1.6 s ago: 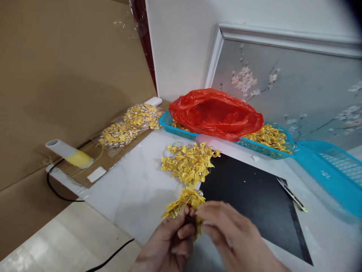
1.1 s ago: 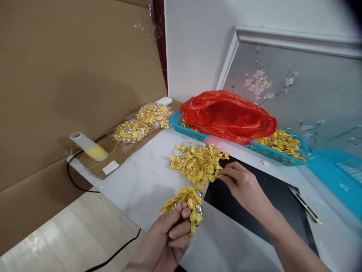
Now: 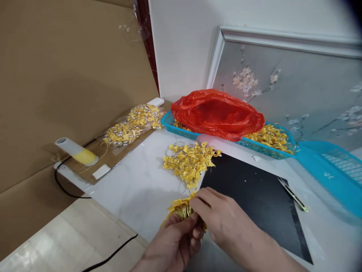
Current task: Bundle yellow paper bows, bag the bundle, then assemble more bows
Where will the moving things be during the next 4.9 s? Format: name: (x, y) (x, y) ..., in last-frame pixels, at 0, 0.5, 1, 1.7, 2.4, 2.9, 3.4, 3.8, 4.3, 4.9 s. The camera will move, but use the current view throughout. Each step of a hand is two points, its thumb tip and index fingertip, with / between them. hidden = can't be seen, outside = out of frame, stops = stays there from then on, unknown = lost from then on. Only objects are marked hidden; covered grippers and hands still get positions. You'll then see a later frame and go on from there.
bundle of yellow bows with gold loops: (183, 211) (189, 211) (192, 206) (192, 218) (195, 212) (189, 210) (189, 208) (194, 205) (193, 204) (194, 209)
yellow bow with gold loop: hidden (205, 164) (227, 189) hidden hidden hidden hidden hidden hidden hidden
yellow bow with gold loop: hidden hidden hidden hidden hidden (214, 153) (217, 157) (222, 174) (212, 201) hidden
left hand: (202, 215)/(197, 218) (191, 215)/(192, 208) (200, 215)/(201, 208) (214, 229)/(209, 228) (202, 224)/(202, 219) (194, 216)/(194, 214) (196, 212)/(194, 213) (200, 209)/(204, 206) (198, 211)/(201, 207) (190, 208)/(195, 212)
right hand: (197, 212)/(195, 218) (207, 163)/(206, 165) (233, 190)/(232, 196) (218, 215)/(213, 231) (213, 207)/(202, 211) (216, 151)/(217, 154) (220, 149)/(223, 156) (224, 175)/(225, 180) (215, 218)/(200, 210) (218, 154)/(215, 153)

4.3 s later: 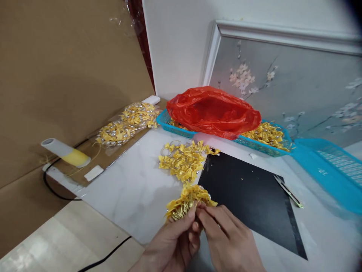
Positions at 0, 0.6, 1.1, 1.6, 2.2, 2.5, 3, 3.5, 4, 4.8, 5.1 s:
bundle of yellow bows with gold loops: (188, 206) (189, 211) (188, 207) (188, 210) (191, 221) (192, 219) (186, 210) (188, 205) (191, 221) (187, 217) (185, 216)
yellow bow with gold loop: (214, 152) (207, 152) (222, 159) (227, 241) (214, 237) hidden hidden hidden hidden hidden hidden
yellow bow with gold loop: hidden hidden hidden (206, 150) (206, 150) (206, 150) (202, 149) (232, 215) (222, 239) hidden hidden
left hand: (194, 212)/(197, 208) (185, 210)/(190, 215) (188, 211)/(191, 211) (195, 214)/(199, 212) (206, 231)/(206, 231) (204, 229)/(205, 231) (189, 213)/(189, 213) (196, 208)/(200, 208) (206, 225)/(210, 235) (202, 225)/(198, 224) (192, 222)/(192, 221)
right hand: (211, 220)/(196, 212) (215, 153)/(211, 152) (227, 157)/(228, 162) (221, 229)/(228, 235) (214, 217)/(218, 228) (204, 206)/(206, 214) (209, 151)/(207, 153) (231, 206)/(238, 220) (213, 222)/(216, 231) (206, 222)/(196, 231) (203, 209)/(189, 207)

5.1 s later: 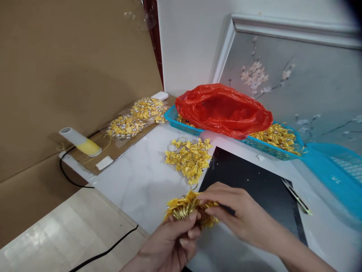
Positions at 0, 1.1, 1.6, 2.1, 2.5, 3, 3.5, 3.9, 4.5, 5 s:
bundle of yellow bows with gold loops: (189, 209) (190, 204) (188, 202) (189, 199) (187, 197) (194, 205) (190, 205) (185, 207) (180, 206) (178, 202)
yellow bow with gold loop: hidden hidden (209, 225) (212, 227) (226, 219) (226, 198) hidden hidden hidden hidden
left hand: (197, 215)/(196, 214) (202, 208)/(199, 210) (192, 205)/(194, 202) (187, 202)/(191, 195) (188, 201)/(192, 198) (200, 206)/(203, 207) (200, 207)/(201, 204) (197, 211)/(194, 209) (185, 207)/(189, 206) (182, 206)/(185, 201)
right hand: (208, 204)/(195, 200) (213, 214)/(198, 206) (230, 194)/(220, 192) (213, 223)/(205, 233) (234, 210)/(230, 219) (237, 194)/(228, 198) (209, 210)/(195, 201) (206, 211)/(186, 203) (206, 165)/(202, 163) (208, 161)/(210, 163)

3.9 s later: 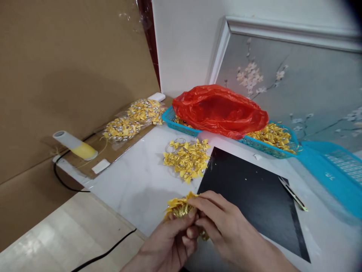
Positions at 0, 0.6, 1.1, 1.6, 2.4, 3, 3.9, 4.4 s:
bundle of yellow bows with gold loops: (184, 209) (179, 208) (177, 205) (182, 205) (182, 205) (184, 207) (187, 209) (186, 203)
yellow bow with gold loop: hidden (199, 166) (202, 164) (204, 194) (202, 200) hidden hidden hidden
yellow bow with gold loop: hidden hidden hidden hidden hidden (196, 173) (207, 179) (205, 195)
left hand: (196, 213)/(194, 211) (184, 209)/(188, 208) (181, 208)/(184, 203) (190, 207)/(194, 204) (193, 206)/(188, 219) (189, 210)/(187, 209) (197, 210)/(193, 215) (192, 207)/(197, 205)
right hand: (205, 212)/(185, 205) (205, 166)/(200, 164) (206, 162)/(209, 163) (214, 198)/(207, 200) (201, 219)/(192, 219) (200, 166)/(197, 166) (209, 173)/(215, 178) (203, 217)/(197, 204)

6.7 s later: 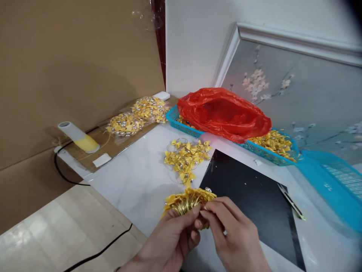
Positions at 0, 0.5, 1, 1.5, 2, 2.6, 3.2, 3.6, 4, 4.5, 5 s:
bundle of yellow bows with gold loops: (189, 204) (188, 204) (181, 204) (182, 202) (185, 201) (181, 205) (180, 206) (184, 204) (185, 202) (182, 204) (180, 206)
yellow bow with gold loop: hidden hidden (206, 157) (211, 172) (204, 191) hidden hidden hidden hidden hidden hidden
yellow bow with gold loop: hidden hidden hidden hidden hidden hidden (200, 157) (208, 182) (206, 196) hidden hidden
left hand: (201, 209)/(201, 209) (204, 213)/(202, 217) (184, 207)/(187, 203) (187, 204)/(191, 199) (192, 207)/(194, 204) (190, 208)/(193, 206) (185, 208)/(188, 204) (189, 207)/(193, 205) (192, 205)/(195, 205) (191, 204)/(193, 207) (187, 205)/(186, 211)
right hand: (212, 213)/(201, 215) (210, 224)/(195, 208) (210, 159)/(209, 157) (218, 165)/(220, 171) (205, 209)/(190, 206) (203, 202)/(194, 205) (201, 160)/(203, 164) (212, 177)/(214, 180) (202, 219)/(191, 202) (208, 206)/(198, 194) (202, 171)/(200, 172)

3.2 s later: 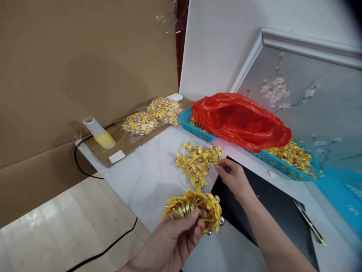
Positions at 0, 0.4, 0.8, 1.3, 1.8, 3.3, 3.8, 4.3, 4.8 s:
yellow bow with gold loop: (213, 161) (223, 189) (221, 203) hidden hidden hidden hidden hidden hidden
left hand: (199, 213)/(202, 208) (203, 212)/(207, 210) (206, 211)/(209, 210) (206, 209)/(208, 212) (202, 210)/(201, 216) (210, 213)/(211, 213) (200, 209)/(205, 212) (194, 207)/(199, 208) (195, 207)/(199, 202)
right hand: (214, 164)/(215, 169) (228, 184)/(229, 187) (216, 226)/(205, 207) (225, 214)/(214, 200) (217, 175)/(213, 176) (217, 233)/(204, 215) (222, 211)/(206, 205) (220, 182)/(215, 185) (223, 181)/(218, 184)

